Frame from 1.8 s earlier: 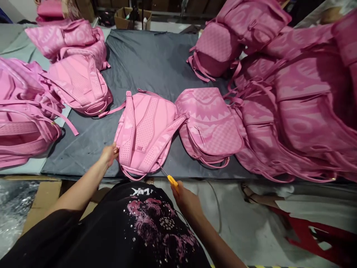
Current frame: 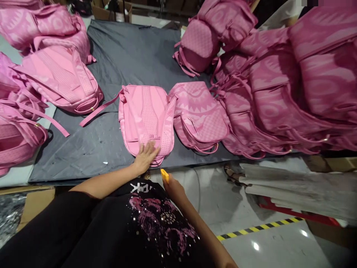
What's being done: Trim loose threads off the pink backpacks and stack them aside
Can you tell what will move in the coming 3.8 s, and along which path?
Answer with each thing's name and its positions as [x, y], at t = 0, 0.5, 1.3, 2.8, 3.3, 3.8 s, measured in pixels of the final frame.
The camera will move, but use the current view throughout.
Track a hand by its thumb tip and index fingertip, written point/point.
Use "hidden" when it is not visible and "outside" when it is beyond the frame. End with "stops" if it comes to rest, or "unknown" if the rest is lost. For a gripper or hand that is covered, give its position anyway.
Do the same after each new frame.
yellow-handled thread trimming tool: [165, 175] [175, 161] [164, 163] [166, 133] [160, 139] [154, 145]
small pink backpack: [146, 123] [152, 109] [134, 116] [122, 118] [131, 118] [145, 117]
left hand: [150, 158]/[158, 147] [161, 129]/[157, 110] [130, 135]/[135, 125] [127, 105]/[120, 116] [141, 107]/[133, 116] [147, 104]/[136, 111]
right hand: [163, 178]/[164, 178] [170, 168]/[172, 165] [163, 168]/[163, 166] [162, 137]/[166, 138] unknown

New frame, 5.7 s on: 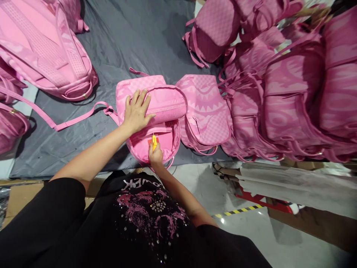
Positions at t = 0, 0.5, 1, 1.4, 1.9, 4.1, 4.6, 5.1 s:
yellow-handled thread trimming tool: [154, 141] [157, 131] [160, 120] [172, 130] [146, 142] hidden hidden [182, 159]
small pink backpack: [150, 118] [151, 117] [146, 115] [149, 114] [155, 112] [149, 103] [153, 101] [157, 104]
left hand: [156, 114]/[152, 97] [152, 138]/[161, 128] [156, 153]/[155, 155] [154, 157]/[153, 159] [151, 113]/[148, 113] [161, 150]/[159, 154] [159, 156]/[158, 156] [160, 94]/[154, 63]

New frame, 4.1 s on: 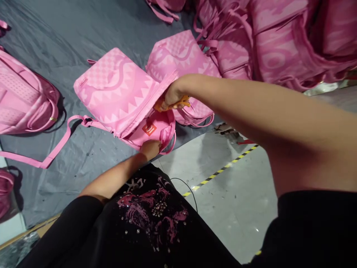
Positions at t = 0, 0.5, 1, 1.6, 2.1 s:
small pink backpack: [127, 100] [131, 99] [136, 103] [138, 97] [136, 95]
left hand: [160, 144]/[159, 149] [161, 154]/[160, 153] [134, 91]/[110, 54] [95, 58]/[97, 66] [103, 56]/[98, 67]

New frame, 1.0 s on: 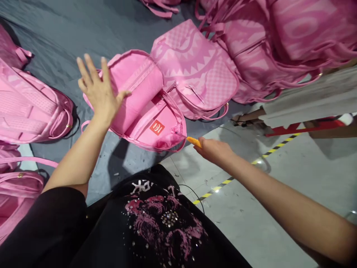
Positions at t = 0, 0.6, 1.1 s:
left hand: [133, 92]/[106, 61] [95, 67]/[96, 74] [101, 63]/[97, 74]
right hand: [194, 146]/[199, 145] [187, 148]/[186, 148] [191, 145]/[184, 143]

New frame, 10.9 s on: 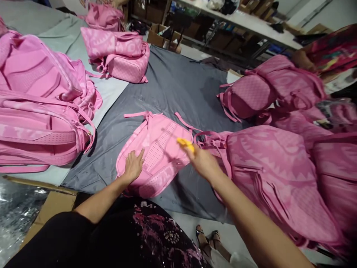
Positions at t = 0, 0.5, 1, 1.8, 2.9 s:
yellow-handled thread trimming tool: [185, 144] [195, 162] [206, 181] [175, 191] [173, 213]
small pink backpack: [155, 155] [156, 153] [161, 151] [162, 150] [167, 146]
left hand: [141, 158]/[140, 148] [159, 185]/[162, 170] [175, 175]/[174, 165] [143, 153]/[146, 151] [151, 150]/[159, 155]

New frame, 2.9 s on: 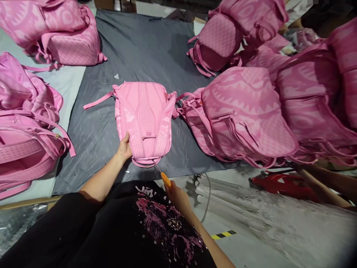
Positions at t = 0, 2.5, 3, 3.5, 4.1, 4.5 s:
yellow-handled thread trimming tool: [166, 180] hidden hidden [187, 137] [169, 152] [169, 152]
small pink backpack: [143, 123] [163, 124] [177, 141] [165, 131] [162, 134] [174, 136]
left hand: [128, 133]/[139, 134] [160, 104]/[153, 110] [180, 140]/[174, 143] [173, 131]/[163, 135] [180, 132]/[168, 136] [178, 125]/[165, 128]

